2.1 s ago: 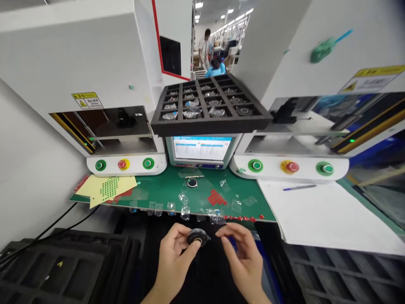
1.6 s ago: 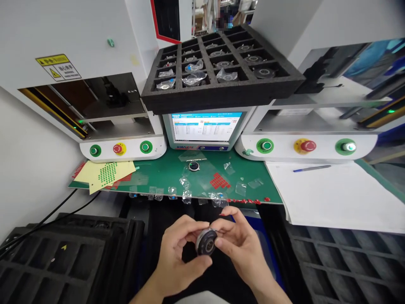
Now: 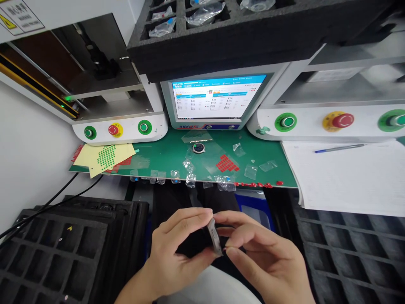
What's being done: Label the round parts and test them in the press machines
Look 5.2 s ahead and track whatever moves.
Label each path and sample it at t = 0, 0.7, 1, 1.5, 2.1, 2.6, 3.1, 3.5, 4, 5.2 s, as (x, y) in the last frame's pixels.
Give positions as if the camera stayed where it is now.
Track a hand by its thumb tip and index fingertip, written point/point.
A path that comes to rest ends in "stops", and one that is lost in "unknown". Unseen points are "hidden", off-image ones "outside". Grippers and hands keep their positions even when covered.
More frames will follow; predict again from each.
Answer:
round black watch case: (215, 237) (215, 237) (215, 241) (211, 231) (205, 235) (211, 237) (210, 231) (214, 233) (216, 234) (218, 248)
left hand: (214, 247)/(212, 217) (215, 243)/(215, 218) (216, 247)/(217, 221) (207, 245)/(217, 212) (205, 226)/(213, 239) (214, 237)/(224, 241) (213, 242)/(220, 223) (219, 237)/(232, 227) (223, 238)/(237, 234) (217, 215)/(232, 248)
right hand: (222, 245)/(229, 256) (220, 241)/(226, 250) (221, 248)/(220, 219) (227, 227)/(201, 204) (215, 233)/(201, 219) (214, 232)/(204, 224) (217, 225)/(210, 225) (224, 223)/(216, 224) (226, 220)/(219, 224) (219, 261)/(243, 234)

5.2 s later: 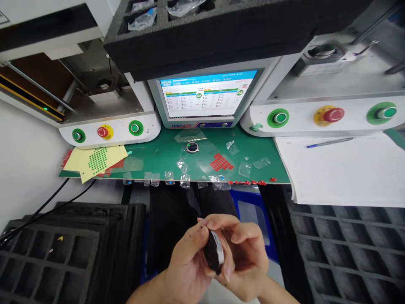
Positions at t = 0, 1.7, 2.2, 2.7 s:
round black watch case: (214, 251) (214, 154) stops
round black watch case: (321, 51) hidden hidden (297, 138)

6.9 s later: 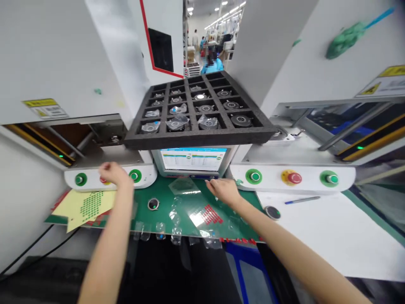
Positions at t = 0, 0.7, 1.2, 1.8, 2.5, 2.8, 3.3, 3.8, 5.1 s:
round black watch case: (153, 203) (153, 208) (175, 257) outside outside outside outside outside outside
right hand: (210, 180)/(215, 185) (194, 187)/(201, 200) (209, 283)/(213, 289) outside outside outside outside outside outside

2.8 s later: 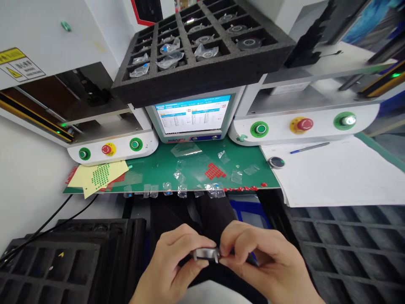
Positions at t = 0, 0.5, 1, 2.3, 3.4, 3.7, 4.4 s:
round black watch case: (206, 254) (205, 245) (204, 242) (204, 242) (170, 197) (189, 198) (201, 198)
left hand: (209, 263)/(217, 251) (206, 252)/(215, 242) (205, 250)/(213, 241) (204, 248)/(212, 235) (173, 196)/(174, 195) (194, 194)/(196, 197) (203, 194)/(207, 195)
right hand: (221, 257)/(240, 272) (227, 251)/(240, 268) (223, 247)/(228, 250) (223, 248)/(232, 262) (241, 205)/(249, 213) (256, 165)/(264, 154) (242, 193)/(253, 173)

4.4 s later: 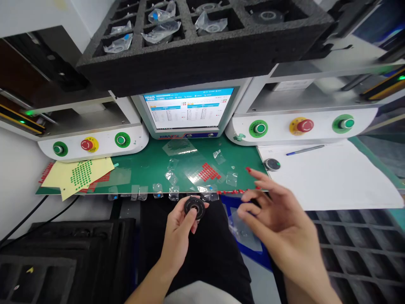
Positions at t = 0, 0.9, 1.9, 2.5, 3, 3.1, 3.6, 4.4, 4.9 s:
round black watch case: (194, 208) (200, 220) (279, 251) (292, 198) hidden hidden hidden hidden hidden
stack of white paper sheets: (323, 176) (323, 176) (323, 176) (323, 176) (323, 176) (323, 176) (327, 166) (299, 161) (301, 169)
left hand: (197, 205)/(200, 203) (203, 220)/(207, 212) (289, 247)/(265, 244) (291, 200)/(287, 196) unknown
right hand: (243, 208)/(257, 186) (215, 217)/(230, 199) (325, 248)/(341, 250) (350, 246)/(368, 249) (356, 246)/(371, 249) (360, 240)/(371, 242) (355, 188)/(331, 191) (329, 175)/(316, 182) (322, 202)/(318, 207)

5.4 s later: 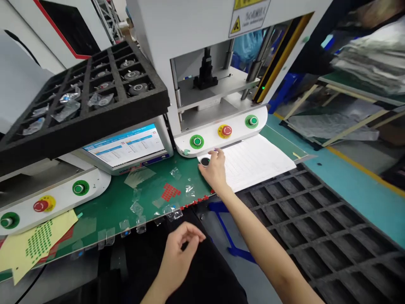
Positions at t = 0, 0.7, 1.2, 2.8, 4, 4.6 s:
round black watch case: (205, 161) (178, 250) (170, 274) (174, 285) (171, 283) (167, 280)
left hand: (198, 231)/(202, 237) (162, 250)/(179, 249) (152, 290)/(153, 279) outside/(146, 300) (155, 295)/(156, 286) (137, 290)/(138, 282)
right hand: (203, 164)/(207, 154) (164, 270)/(170, 240) (172, 282)/(158, 282) outside (170, 284)/(161, 292) (170, 285)/(158, 293)

